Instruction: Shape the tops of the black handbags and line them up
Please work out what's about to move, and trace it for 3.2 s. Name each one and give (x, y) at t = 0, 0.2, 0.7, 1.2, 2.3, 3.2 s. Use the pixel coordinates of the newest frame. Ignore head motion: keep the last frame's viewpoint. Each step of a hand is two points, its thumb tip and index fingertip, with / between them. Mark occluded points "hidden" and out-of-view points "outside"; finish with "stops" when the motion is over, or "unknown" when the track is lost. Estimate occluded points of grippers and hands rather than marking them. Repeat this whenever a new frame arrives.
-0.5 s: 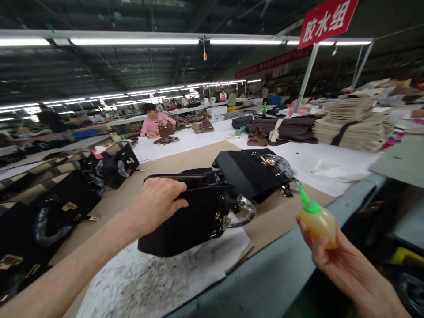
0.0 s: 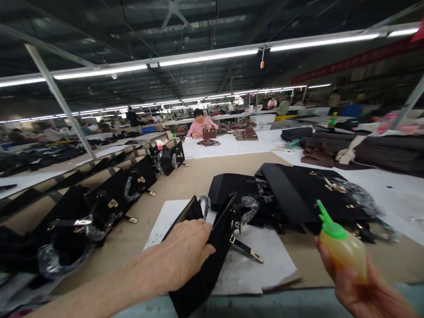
black handbag with gold clasp: (204, 261) (198, 259) (193, 258) (175, 274) (181, 264) (197, 249)
yellow glue bottle with green nozzle: (343, 252) (316, 238) (225, 197) (182, 199) (208, 200) (205, 203)
left hand: (214, 247)/(210, 244) (203, 231)/(215, 216) (183, 220)/(183, 221) (154, 229)/(158, 231) (118, 215)/(127, 204) (185, 210)/(188, 205)
right hand: (349, 264)/(335, 241) (315, 243)/(307, 225) (229, 192)/(224, 187) (187, 194)/(187, 190) (215, 190)/(212, 188) (211, 194)/(207, 193)

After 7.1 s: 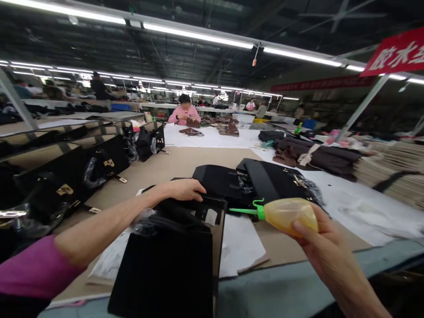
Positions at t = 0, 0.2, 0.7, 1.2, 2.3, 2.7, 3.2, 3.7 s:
black handbag with gold clasp: (174, 261) (175, 259) (178, 260) (177, 260) (178, 264) (179, 261) (182, 268) (171, 221)
yellow glue bottle with green nozzle: (288, 216) (278, 208) (272, 207) (273, 208) (265, 239) (259, 259) (259, 281) (247, 236)
left hand: (201, 200)/(203, 204) (202, 201)/(204, 203) (203, 199)/(205, 203) (203, 200)/(205, 204) (204, 203)/(207, 206) (205, 205)/(208, 208) (207, 208)/(210, 211) (183, 199)/(191, 196)
right hand: (294, 218)/(294, 202) (282, 214)/(285, 196) (274, 214)/(278, 197) (275, 215)/(279, 196) (267, 246)/(269, 225) (262, 270)/(261, 245) (261, 289)/(259, 262) (251, 238)/(251, 224)

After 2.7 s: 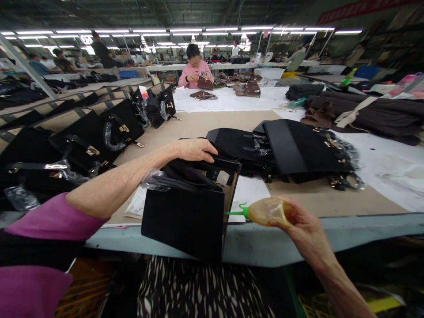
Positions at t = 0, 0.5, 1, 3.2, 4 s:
black handbag with gold clasp: (189, 208) (189, 211) (177, 173) hidden (161, 217)
yellow glue bottle with green nozzle: (268, 212) (265, 228) (257, 192) (233, 224) (237, 244)
left hand: (213, 162)/(217, 166) (214, 163)/(218, 167) (187, 153)/(197, 152) unknown
right hand: (270, 220)/(272, 200) (266, 234)/(267, 215) (262, 193)/(263, 182) (236, 222)/(235, 211) (240, 243)/(238, 228)

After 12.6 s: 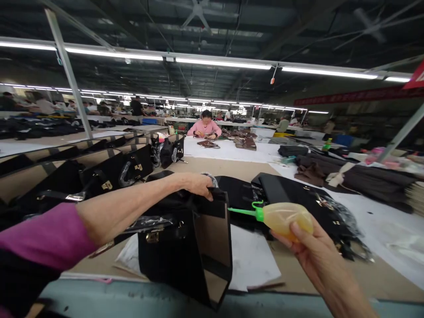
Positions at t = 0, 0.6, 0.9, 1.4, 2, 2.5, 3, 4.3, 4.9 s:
black handbag with gold clasp: (185, 243) (191, 244) (192, 245) (194, 246) (197, 245) (195, 246) (170, 236) (162, 249) (162, 251)
yellow glue bottle with green nozzle: (286, 220) (286, 210) (286, 210) (282, 228) (275, 265) (269, 285) (254, 247) (241, 247) (241, 254)
left hand: (213, 201)/(214, 198) (220, 204)/(222, 204) (222, 206)/(224, 206) (224, 208)/(224, 208) (226, 212)/(225, 210) (225, 218)/(224, 219) (201, 217)/(203, 217) (189, 250)/(200, 238) (188, 253)/(198, 240)
right hand: (291, 219)/(289, 206) (288, 216)/(293, 196) (287, 218)/(293, 198) (286, 236)/(289, 216) (278, 274)/(278, 250) (271, 290)/(270, 268) (258, 249)/(259, 238) (243, 247)/(244, 237) (243, 252)/(243, 244)

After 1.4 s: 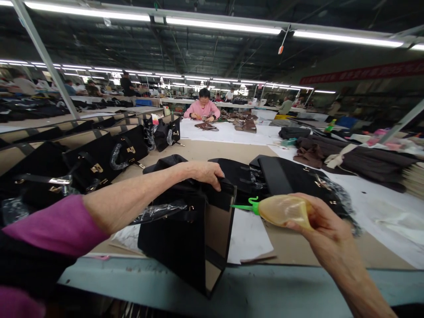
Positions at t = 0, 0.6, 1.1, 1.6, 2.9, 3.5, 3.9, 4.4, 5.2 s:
black handbag with gold clasp: (187, 228) (190, 227) (188, 228) (161, 219) (153, 232) stops
yellow glue bottle with green nozzle: (282, 211) (271, 246) (262, 262) (250, 228) (237, 227) (236, 234) (234, 246) (235, 268) (239, 284)
left hand: (220, 190)/(220, 190) (221, 194)/(220, 192) (221, 201)/(219, 201) (194, 200)/(196, 200) (182, 232)/(193, 220) (180, 235)/(192, 223) stops
right hand: (286, 219)/(291, 198) (274, 255)/(275, 231) (265, 268)/(265, 247) (253, 230)/(255, 219) (238, 227)/(240, 218) (238, 233)/(239, 224) (236, 245)/(236, 232) (237, 269)/(234, 251) (242, 283)/(239, 265)

